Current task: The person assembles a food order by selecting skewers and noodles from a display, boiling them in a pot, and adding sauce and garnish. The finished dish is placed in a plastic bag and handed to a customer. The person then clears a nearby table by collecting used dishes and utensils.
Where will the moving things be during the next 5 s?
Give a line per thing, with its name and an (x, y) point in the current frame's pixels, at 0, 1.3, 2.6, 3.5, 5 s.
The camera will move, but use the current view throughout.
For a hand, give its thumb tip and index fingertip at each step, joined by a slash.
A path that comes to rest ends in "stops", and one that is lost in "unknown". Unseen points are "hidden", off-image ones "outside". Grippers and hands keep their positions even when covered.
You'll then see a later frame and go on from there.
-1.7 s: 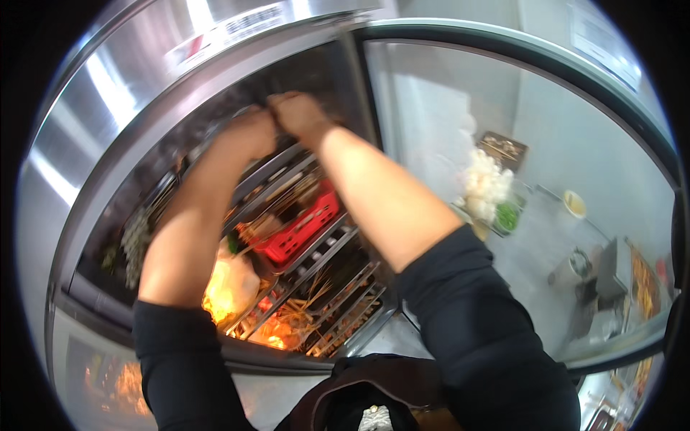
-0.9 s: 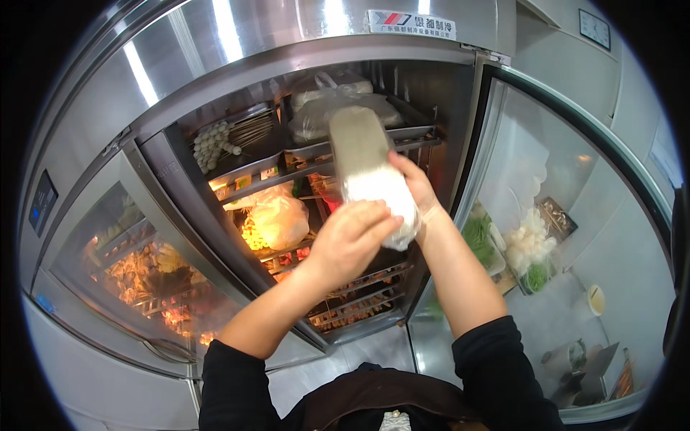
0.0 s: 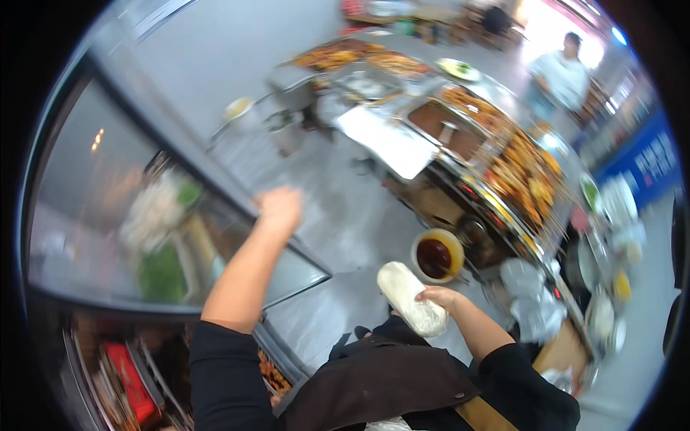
wrapped pack of white noodles: (412, 298) (565, 354) hidden hidden (564, 355)
glass refrigerator door: (140, 215) hidden (217, 363) stops
clear plastic bowl of food: (546, 138) (546, 138) (534, 127) (495, 136) (485, 174)
bunch of bamboo skewers: hidden hidden (549, 131) (507, 121) (503, 169)
left hand: (295, 208)/(294, 205) (433, 277)/(425, 272) (435, 346)/(427, 340) (411, 321)/(405, 323) (397, 211)/(395, 212)
right hand: (417, 297)/(408, 292) (546, 358)/(542, 358) (535, 130)/(532, 133) (514, 147)/(514, 152) (493, 201)/(486, 202)

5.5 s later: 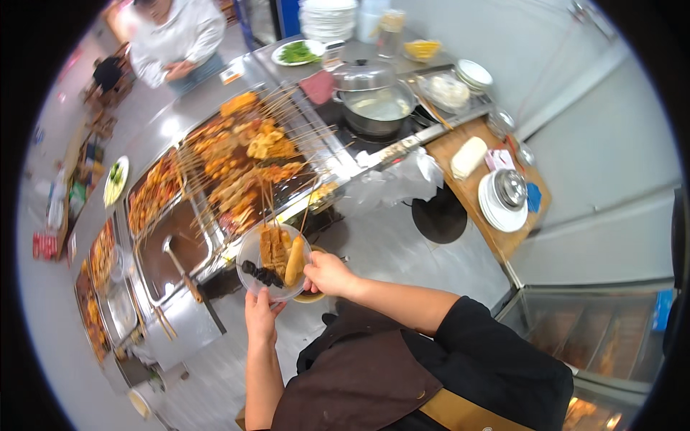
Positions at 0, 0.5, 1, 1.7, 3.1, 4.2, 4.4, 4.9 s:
clear plastic bowl of food: (274, 261) (287, 227) (314, 196) (295, 247) (211, 415) (151, 374) (147, 366) (144, 350)
blue cloth: (533, 196) (533, 196) (531, 207) hidden (172, 312) stops
pair of long wooden chopsticks: (165, 321) (165, 321) (165, 321) (165, 321) (165, 321) (156, 294) (148, 288) (241, 273)
bunch of bamboo skewers: (272, 221) (275, 188) (295, 158) (267, 217) (183, 412) (134, 349) (128, 338) (125, 319)
left hand: (263, 288)/(262, 279) (284, 256)/(274, 245) (317, 216)/(300, 217) (305, 276)/(293, 269) (227, 430)/(223, 428) (153, 393)/(152, 385) (148, 387)/(147, 378) (144, 373)/(143, 363)
right hand: (306, 268)/(303, 270) (517, 177)/(514, 174) (527, 204)/(535, 205) (489, 280)/(492, 279) (175, 322)/(171, 306) (162, 304)/(167, 303) (169, 317)/(174, 315) (264, 304)/(274, 294)

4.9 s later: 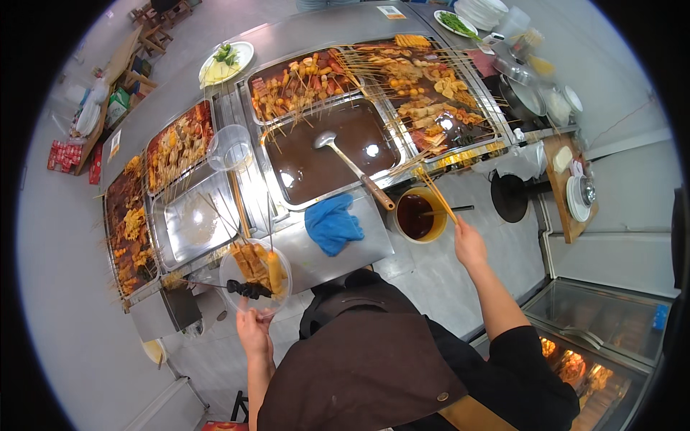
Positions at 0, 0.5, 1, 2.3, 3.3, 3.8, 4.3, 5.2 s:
clear plastic bowl of food: (256, 276) (264, 282) (259, 293) (234, 318) (234, 323) (263, 275) (337, 208) (498, 198)
blue cloth: (333, 223) (333, 223) (330, 226) (281, 248) (290, 273) (381, 226) (338, 259) (338, 259)
pair of long wooden chopsticks: (437, 194) (407, 144) (410, 158) stops
bunch of bamboo skewers: (231, 230) (236, 235) (228, 258) (190, 296) (200, 296) (246, 247) (355, 156) (539, 170)
left hand: (252, 310)/(245, 294) (267, 316)/(256, 303) (262, 326)/(253, 313) (241, 346)/(235, 335) (240, 349)/(233, 337) (254, 306)/(249, 290) (314, 238)/(306, 222) (419, 152)/(412, 153)
right hand: (459, 227)/(460, 220) (420, 175)/(424, 172) (353, 231)/(351, 213) (292, 259)/(281, 249) (297, 291)/(285, 279) (377, 230)/(382, 216) (379, 234)/(378, 214) (503, 224)/(498, 220)

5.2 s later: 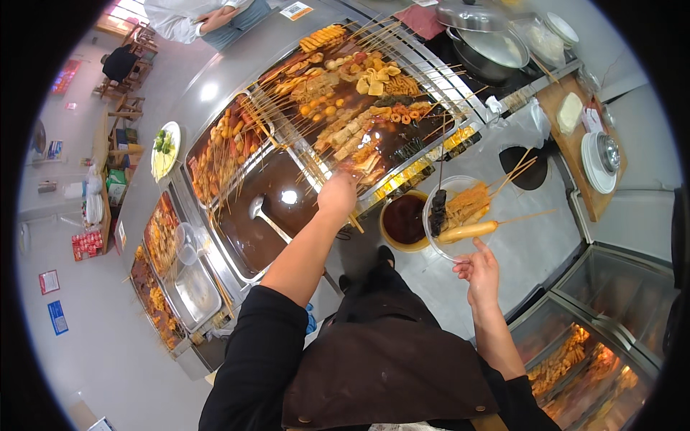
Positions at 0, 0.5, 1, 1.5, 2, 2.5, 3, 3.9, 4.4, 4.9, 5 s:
clear plastic bowl of food: (461, 218) (435, 188) (404, 159) (365, 174) (322, 228) (271, 290) (249, 294) (231, 324) stops
blue cloth: (309, 319) (309, 319) (309, 319) (309, 319) (309, 319) (285, 329) (263, 342) stops
pair of long wooden chopsticks: (218, 284) (218, 284) (218, 284) (218, 284) (218, 284) (218, 284) (218, 284) (227, 366) (217, 352) (304, 322) (313, 320)
bunch of bamboo skewers: (502, 181) (473, 150) (430, 122) (362, 133) (291, 202) (221, 283) (209, 290) stops
skewer with a flat tofu strip: hidden (350, 141) (333, 130) (320, 212) (281, 274) (242, 334) (227, 332) (207, 364) stops
left hand: (353, 183)/(349, 184) (327, 162)/(325, 164) (311, 164)/(315, 164) (302, 206)/(308, 199) (247, 299)/(244, 292) (292, 319)/(281, 308) (237, 300)/(231, 300) (249, 369)/(253, 370) (255, 371)/(263, 374) (233, 364)/(228, 353) (241, 356)/(239, 346)
right hand: (474, 252)/(473, 239) (451, 225)/(454, 212) (426, 189)/(417, 186) (399, 196)/(388, 192) (362, 243)/(359, 225) (303, 300)/(300, 285) (273, 301)/(272, 300) (267, 352)/(261, 345) (251, 365)/(234, 366) (337, 327)/(324, 313) (351, 328)/(337, 311)

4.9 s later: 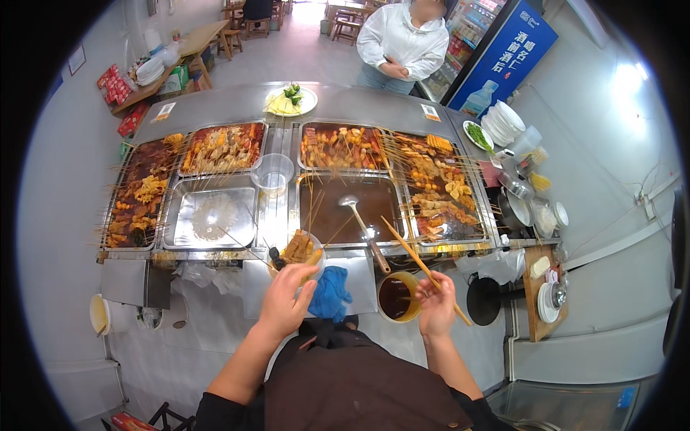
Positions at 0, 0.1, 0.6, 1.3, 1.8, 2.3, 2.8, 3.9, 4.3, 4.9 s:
pair of long wooden chopsticks: (426, 270) (428, 274) (382, 285) (326, 278) (346, 268) (354, 266) (366, 264) (340, 250) (335, 254) (354, 251)
bunch of bamboo skewers: (310, 215) (310, 215) (316, 214) (303, 218) (303, 218) (303, 218) (300, 226) (295, 231) (263, 199) (316, 209)
left hand: (310, 284)/(312, 270) (301, 288)/(303, 278) (278, 274)/(267, 267) (273, 242)/(265, 235) (290, 230)/(293, 234) (261, 199)/(263, 199) (303, 223)/(294, 226) (295, 229)/(293, 234) (257, 192)/(260, 197) (321, 208)/(314, 214)
right hand: (445, 283)/(433, 275) (451, 288)/(439, 278) (394, 287)/(387, 279) (327, 276)/(328, 274) (357, 261)/(348, 265) (366, 259)/(357, 263) (381, 259)/(371, 260) (349, 238)/(342, 246) (342, 243)/(335, 251) (364, 241)/(355, 247)

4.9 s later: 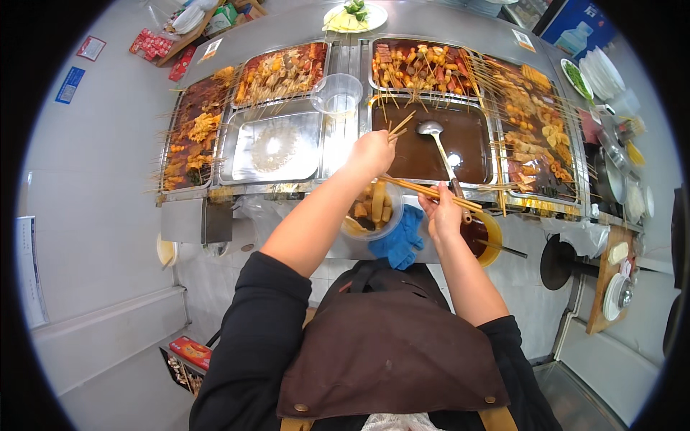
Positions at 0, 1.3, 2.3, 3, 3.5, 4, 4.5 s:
pair of long wooden chopsticks: (431, 193) (415, 179) (389, 239) (359, 245) (388, 231) (441, 253) (501, 343)
bunch of bamboo skewers: (388, 139) (205, 191) (297, 382) hidden hidden hidden hidden
left hand: (395, 138)/(387, 144) (169, 183)/(192, 173) (302, 397)/(304, 391) (351, 350)/(354, 348) (337, 367)/(338, 364) (314, 331)/(317, 327) (353, 213)/(352, 212)
right hand: (445, 181)/(434, 186) (424, 163)/(417, 169) (396, 218)/(393, 225) (364, 225)/(360, 233) (401, 208)/(394, 219) (469, 242)/(454, 247) (515, 351)/(508, 346)

